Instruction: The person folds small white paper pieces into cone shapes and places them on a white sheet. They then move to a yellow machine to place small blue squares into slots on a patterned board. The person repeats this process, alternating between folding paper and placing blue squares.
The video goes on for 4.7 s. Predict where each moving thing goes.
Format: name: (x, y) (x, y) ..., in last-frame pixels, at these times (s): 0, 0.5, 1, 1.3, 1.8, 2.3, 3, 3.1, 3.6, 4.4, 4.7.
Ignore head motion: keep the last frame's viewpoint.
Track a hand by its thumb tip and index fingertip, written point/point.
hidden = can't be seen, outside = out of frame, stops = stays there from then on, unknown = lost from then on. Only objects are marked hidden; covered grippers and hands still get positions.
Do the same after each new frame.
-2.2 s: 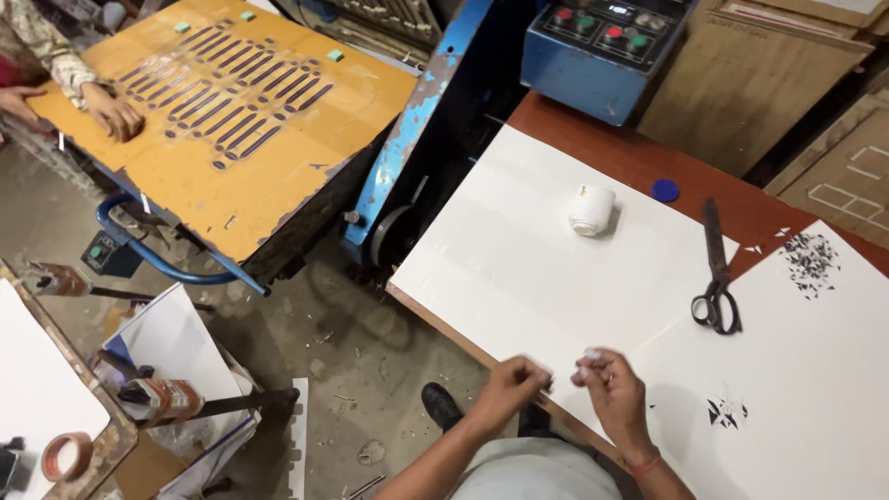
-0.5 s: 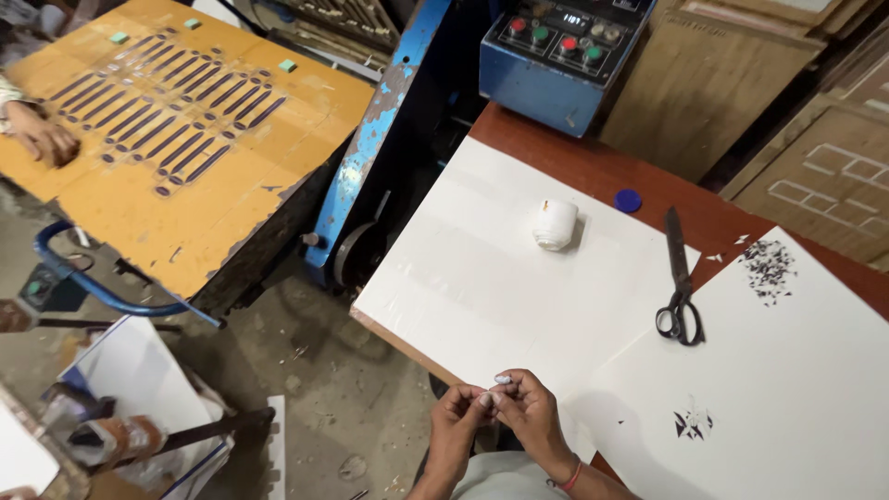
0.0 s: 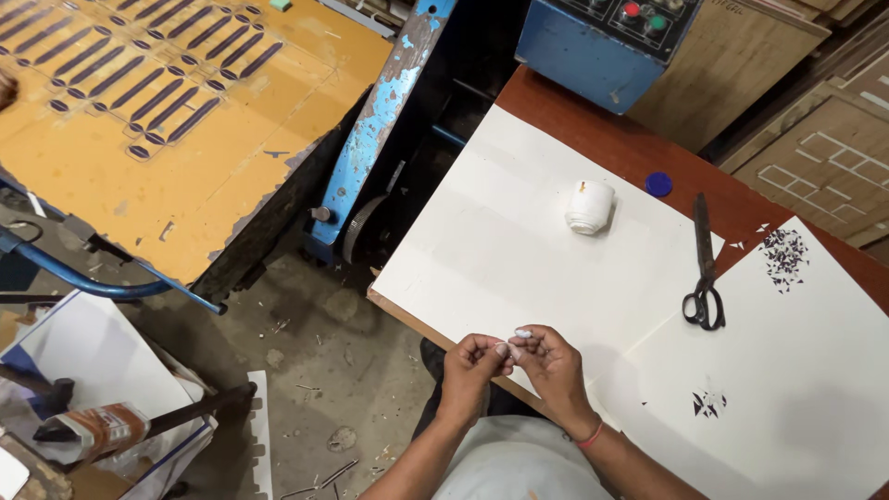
small white paper piece: (508, 351) (513, 349) (513, 332) (487, 247) (450, 221) stops
left hand: (502, 347)/(505, 348) (501, 343)/(500, 348) (487, 354)/(485, 358) (457, 314)/(452, 313) (436, 263)/(439, 241) (432, 261)/(438, 233) (435, 319)/(433, 310) (449, 332)/(450, 322) (583, 389)/(591, 381) (629, 396)/(639, 386) (552, 450)/(564, 451)
right hand: (517, 350)/(518, 335) (519, 345)/(519, 331) (517, 327)/(518, 319) (496, 243)/(492, 234) (463, 218)/(454, 206) (455, 211)/(447, 199) (471, 259)/(463, 244) (492, 297)/(487, 286) (710, 407)/(722, 395) (636, 408)/(649, 391) (684, 395)/(683, 377)

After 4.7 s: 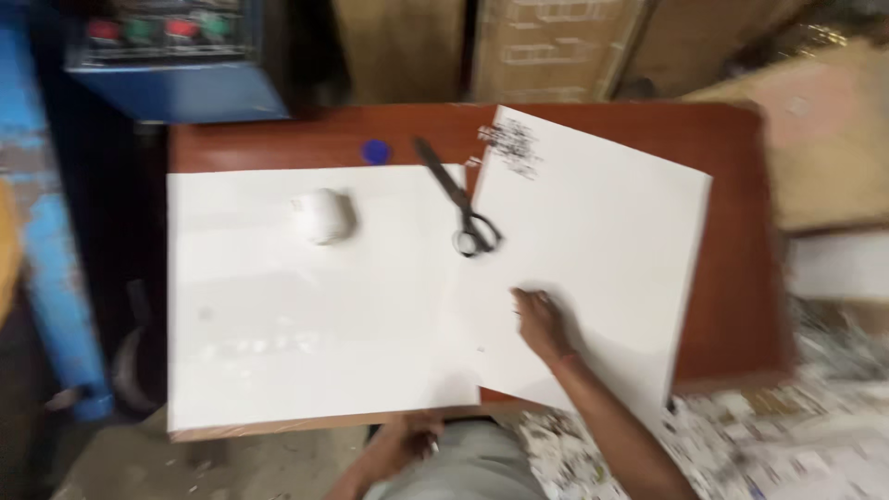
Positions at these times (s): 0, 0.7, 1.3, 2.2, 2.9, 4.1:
small white paper piece: (472, 325) (465, 290) (240, 382) (239, 363) (254, 289) (258, 296)
left hand: (432, 441)/(443, 434) (314, 401)/(320, 385) (235, 379)/(237, 372) (229, 370)/(224, 358) (248, 333)/(242, 304) (254, 336)/(254, 305)
right hand: (526, 307)/(516, 293) (457, 272)/(456, 258) (244, 356)/(241, 336) (248, 360)/(244, 348) (255, 281)/(244, 268) (372, 243)/(371, 224)

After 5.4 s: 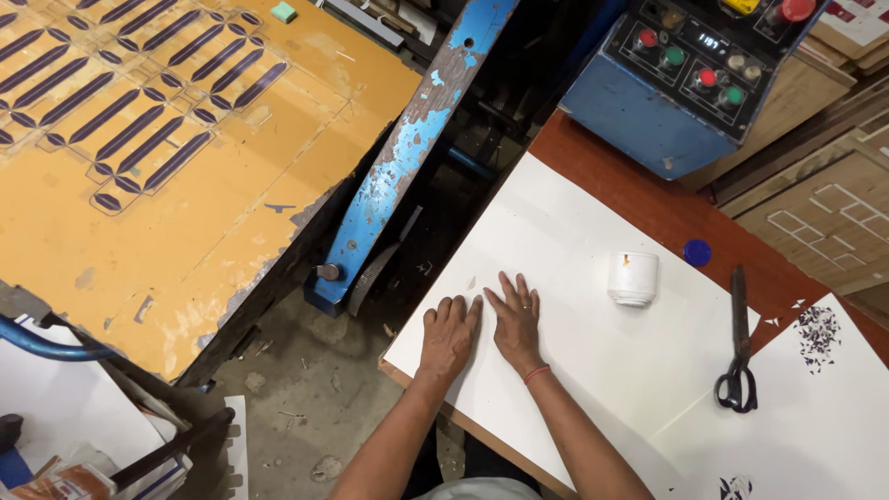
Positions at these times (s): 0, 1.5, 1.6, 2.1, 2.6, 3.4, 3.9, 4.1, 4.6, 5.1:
small white paper piece: (481, 293) (483, 292) (485, 292) (484, 288) (485, 288) (474, 281) (477, 278) (474, 280) (468, 291) (448, 292)
left hand: (460, 325)/(476, 296) (459, 323)/(476, 296) (459, 322)/(478, 295) (465, 320)/(479, 292) (464, 320)/(478, 292) (456, 311)/(468, 283) (455, 312)/(469, 283) (456, 313)/(469, 284) (457, 316)/(464, 292) (403, 359)/(379, 325)
right hand: (502, 310)/(485, 290) (564, 332)/(561, 314) (524, 319)/(513, 301) (517, 304)/(496, 284) (513, 303)/(488, 286) (496, 283)/(477, 269) (501, 284)/(478, 270) (494, 284)/(474, 273) (487, 291)/(467, 287) (467, 287)/(456, 283)

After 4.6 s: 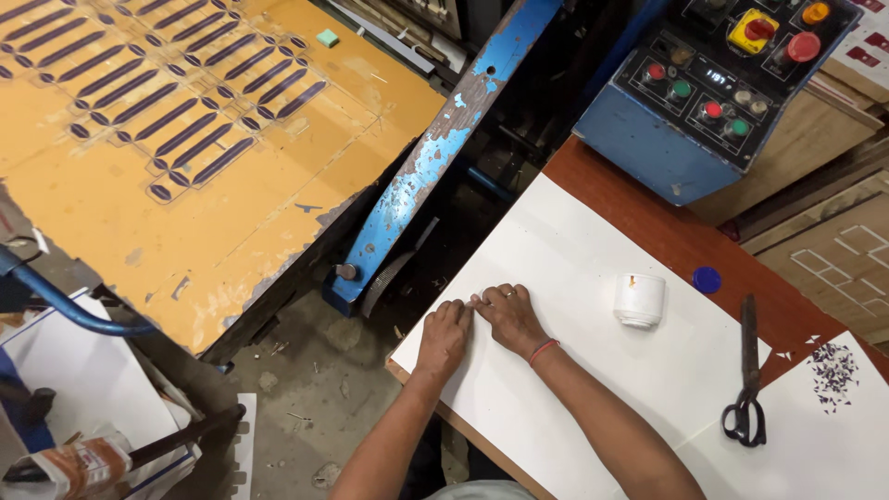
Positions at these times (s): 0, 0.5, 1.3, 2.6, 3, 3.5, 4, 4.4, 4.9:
small white paper piece: (471, 304) (451, 303) (320, 269) outside outside outside outside stops
left hand: (459, 328)/(467, 305) (403, 364)/(383, 330) (325, 265)/(298, 237) outside outside outside stops
right hand: (489, 305)/(470, 300) (469, 299)/(459, 295) (321, 263)/(323, 235) outside outside outside outside stops

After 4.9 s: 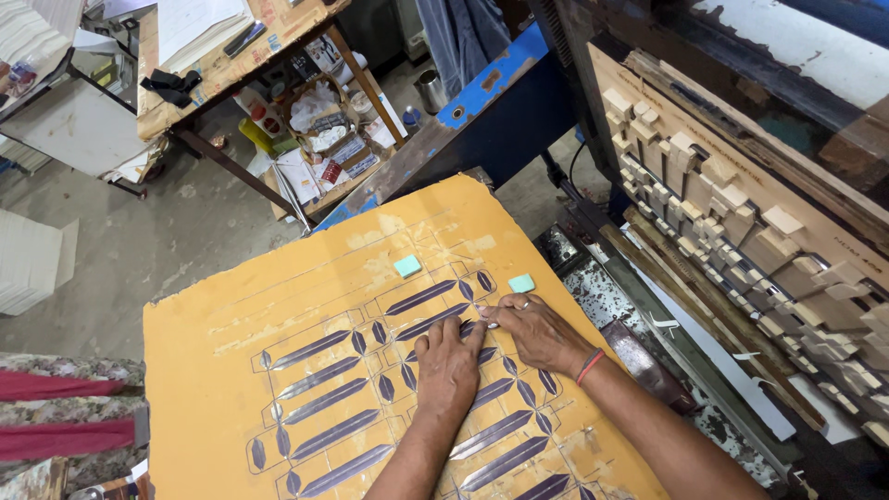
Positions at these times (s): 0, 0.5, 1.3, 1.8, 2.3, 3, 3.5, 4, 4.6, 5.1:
small white paper piece: (482, 311) (482, 311) (466, 321) (470, 304) (470, 304) (477, 312) (473, 309) stops
left hand: (466, 349)/(480, 319) (461, 349)/(477, 319) (448, 349)/(439, 295) (455, 355)/(470, 324) (456, 352)/(470, 321) (463, 347)/(474, 319) (461, 348)/(473, 320) (460, 337)/(471, 315) (467, 319)/(477, 305) (464, 320)/(477, 305)
right hand: (516, 327)/(483, 309) (509, 313)/(485, 305) (469, 316)/(467, 295) (476, 295)/(465, 277) (473, 299)/(464, 277) (506, 322)/(482, 310) (504, 330)/(477, 311) (507, 309)/(503, 299) stops

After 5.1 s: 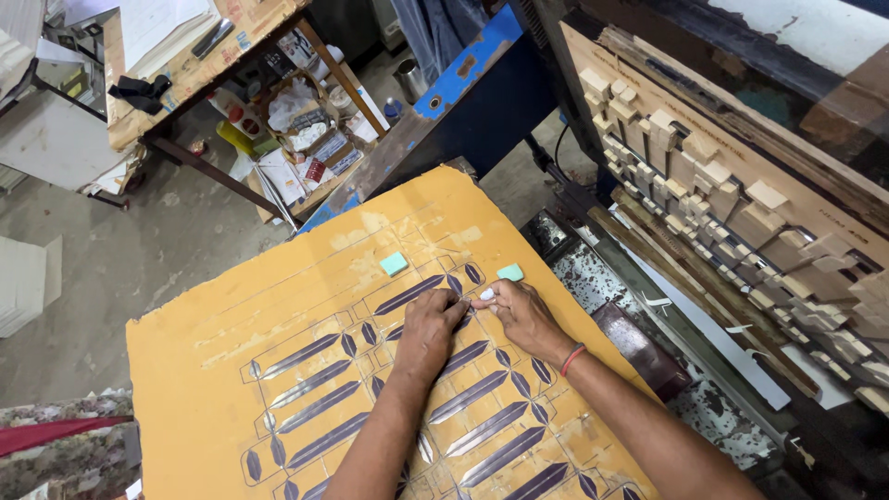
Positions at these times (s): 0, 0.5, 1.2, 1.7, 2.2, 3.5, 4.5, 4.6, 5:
right hand: (491, 304)/(490, 298) (491, 304)/(490, 296) (491, 303)/(484, 287) (510, 302)/(507, 266) outside outside outside outside outside

